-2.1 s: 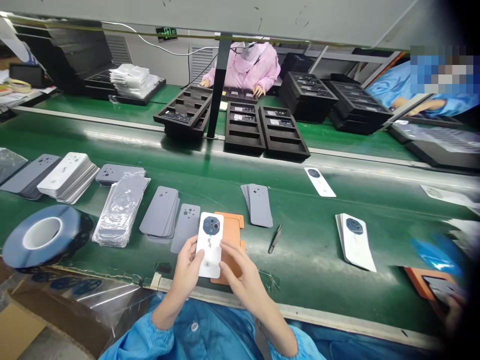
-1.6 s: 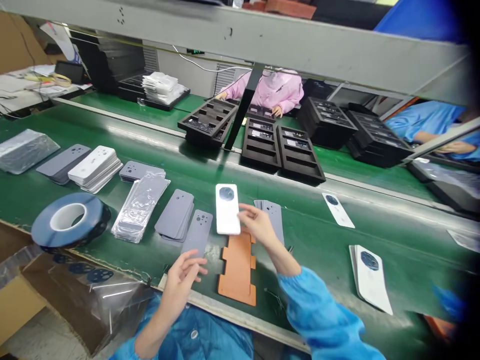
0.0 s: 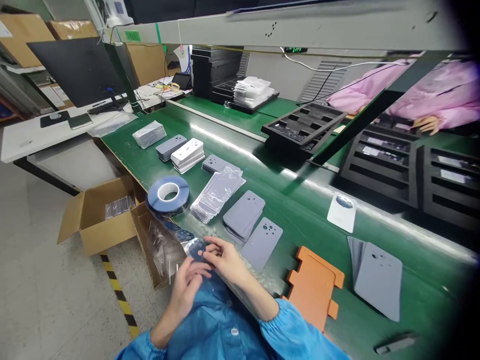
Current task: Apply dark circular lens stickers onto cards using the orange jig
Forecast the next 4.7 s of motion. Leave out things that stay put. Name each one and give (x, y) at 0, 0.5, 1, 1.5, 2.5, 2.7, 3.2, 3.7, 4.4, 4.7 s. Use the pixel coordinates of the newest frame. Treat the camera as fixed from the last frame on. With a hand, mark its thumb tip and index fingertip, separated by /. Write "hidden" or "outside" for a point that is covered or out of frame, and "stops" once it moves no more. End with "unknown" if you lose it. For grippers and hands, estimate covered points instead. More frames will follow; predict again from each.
blue sticker roll: (168, 196) (169, 194) (167, 180) (167, 175) stops
clear sticker backing strip: (187, 245) (188, 244) (190, 241) (206, 238) (197, 225) (200, 223) (217, 226) stops
dark circular lens sticker: hidden hidden hidden hidden (230, 249) (233, 248) (277, 278) (333, 291) (329, 304) (317, 288)
left hand: (197, 269)/(196, 257) (168, 206)/(152, 188) (180, 191)/(170, 187) (176, 187)/(168, 174) (231, 247)/(231, 249) (234, 243)/(232, 245) (265, 278)/(283, 289) (288, 278)/(307, 280) (327, 294)/(318, 292) (319, 277)/(304, 260)
right hand: (201, 254)/(202, 240) (206, 252)/(205, 239) (209, 252)/(207, 240) (231, 253)/(227, 241) (235, 254)/(233, 242) (240, 254)/(237, 244) (297, 281)/(277, 271) (347, 295)/(341, 288) (341, 297)/(332, 280) (335, 302)/(326, 288)

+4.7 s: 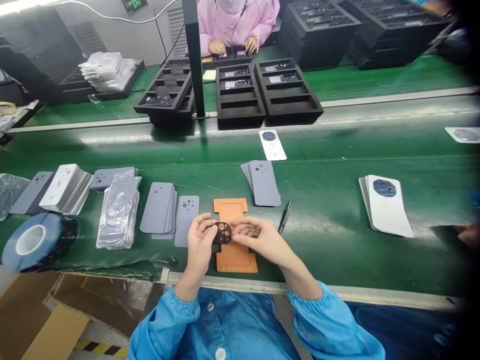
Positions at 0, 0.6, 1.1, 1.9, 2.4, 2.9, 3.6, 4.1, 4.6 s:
dark circular lens sticker: (222, 233) (232, 211) (227, 220) (231, 216) stops
left hand: (217, 225)/(210, 216) (217, 223)/(212, 216) (222, 220)/(223, 225) (219, 215)/(214, 215) (222, 216)/(217, 213) stops
right hand: (232, 235)/(231, 225) (238, 213)/(234, 210) (237, 216)/(235, 206) (238, 212)/(235, 211) (239, 211)/(236, 211) (239, 211)/(236, 210) (239, 210)/(236, 211) (239, 210)/(241, 210) (243, 208)/(245, 210)

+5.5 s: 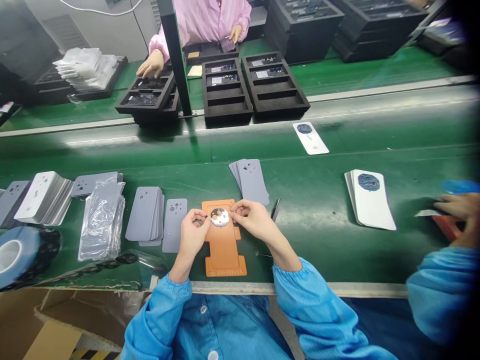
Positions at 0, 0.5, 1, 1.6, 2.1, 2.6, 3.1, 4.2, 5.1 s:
white and gray phone-back card: (253, 181) (253, 181) (248, 187) (196, 240) (214, 246) (213, 249) (213, 247) (214, 240) (177, 204)
dark circular lens sticker: (220, 217) (218, 218) (218, 218) hidden hidden hidden hidden hidden (169, 188)
left hand: (210, 219)/(205, 217) (208, 220)/(205, 217) (205, 223)/(203, 221) (204, 241)/(210, 229) (218, 250)/(216, 243) (225, 288)/(224, 259) (208, 282)/(223, 263) (211, 278)/(224, 259) (162, 258)/(154, 237)
right hand: (229, 214)/(231, 214) (258, 207)/(250, 191) (259, 208)/(247, 203) (215, 269)/(204, 250) (223, 226)/(218, 202) (225, 221)/(216, 211) (223, 223)/(214, 208) (214, 242)/(224, 217) (203, 205)/(203, 192)

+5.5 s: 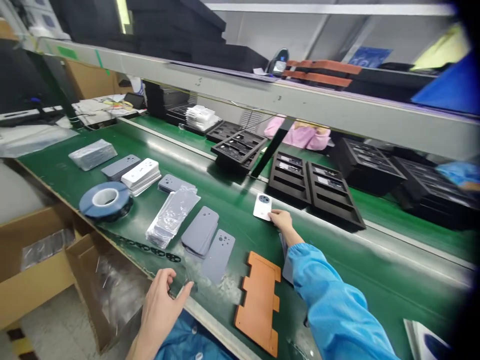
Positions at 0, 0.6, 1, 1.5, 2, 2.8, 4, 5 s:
clear sticker backing strip: (146, 248) (146, 248) (141, 244) (143, 243) (144, 248) (132, 254) (134, 264) (140, 260)
dark circular lens sticker: hidden (174, 255) (168, 264) (168, 265) (168, 261) (167, 270) (184, 272) (267, 276)
left hand: (186, 282)/(176, 279) (192, 282)/(194, 263) (176, 271)/(171, 263) (173, 268)/(170, 260) (165, 266)/(165, 262) (160, 268)/(164, 262) (181, 283)/(186, 267) (255, 269)/(254, 267)
right hand: (268, 210)/(271, 210) (206, 254)/(204, 252) (185, 267)/(172, 265) (183, 270)/(171, 265) (173, 276)/(167, 270) (177, 275)/(175, 265) (185, 271)/(187, 284) (275, 276)/(268, 270)

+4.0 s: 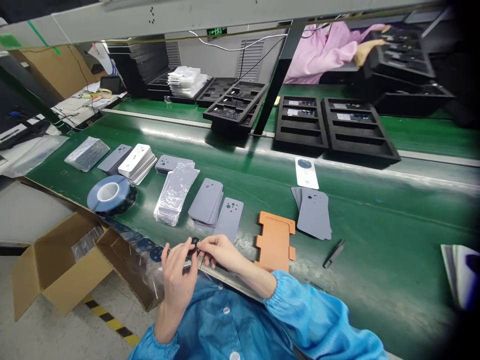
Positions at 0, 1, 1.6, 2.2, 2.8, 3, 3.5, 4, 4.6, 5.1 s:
dark circular lens sticker: (193, 245) (279, 233) stops
left hand: (192, 254)/(193, 240) (267, 228)/(266, 226) (270, 229)/(266, 226) (270, 229)/(267, 226) (271, 229)/(266, 227) (271, 230)/(266, 228) (271, 230)/(266, 227) (271, 230)/(267, 228) (267, 227)/(264, 226) (286, 222)/(281, 224)
right hand: (194, 244)/(199, 254) (289, 231)/(282, 227) (289, 231)/(283, 220) (289, 232)/(284, 220) (290, 231)/(286, 220) (290, 230)/(287, 220) (292, 233)/(290, 221) (292, 232)/(290, 220) (322, 239)/(319, 219) (345, 237)/(326, 216)

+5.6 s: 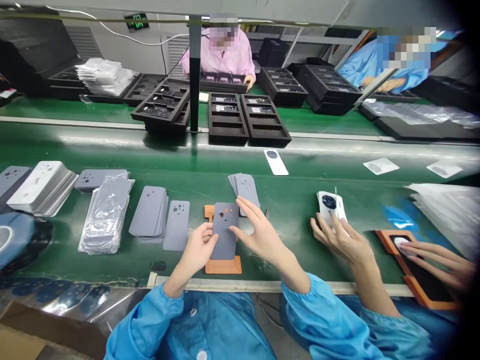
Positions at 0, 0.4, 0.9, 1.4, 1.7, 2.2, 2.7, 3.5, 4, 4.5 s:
white and gray phone-back card: (224, 231) (223, 237) (219, 231) (220, 229) (221, 234) (197, 238) (198, 173) (177, 174) stops
clear sticker backing strip: (67, 297) (67, 297) (67, 297) (67, 297) (67, 297) (67, 297) (67, 297) (56, 309) (48, 300) (45, 299)
dark circular lens sticker: hidden hidden hidden hidden hidden (197, 217) (197, 161) (179, 165) stops
left hand: (221, 235)/(220, 230) (213, 248)/(214, 229) (214, 273)/(224, 253) (224, 279)/(225, 253) (215, 259)/(219, 245) (196, 242)/(189, 227) (175, 254)/(179, 244) (64, 315)/(46, 323) (66, 310)/(63, 300) (85, 298)/(86, 291)
right hand: (234, 227)/(234, 201) (230, 227)/(221, 209) (218, 239)/(214, 220) (208, 237)/(214, 215) (222, 242)/(225, 225) (212, 252)/(210, 233) (211, 180)/(212, 175) (177, 202)/(180, 200) (97, 291)/(100, 283) (90, 299)/(93, 294)

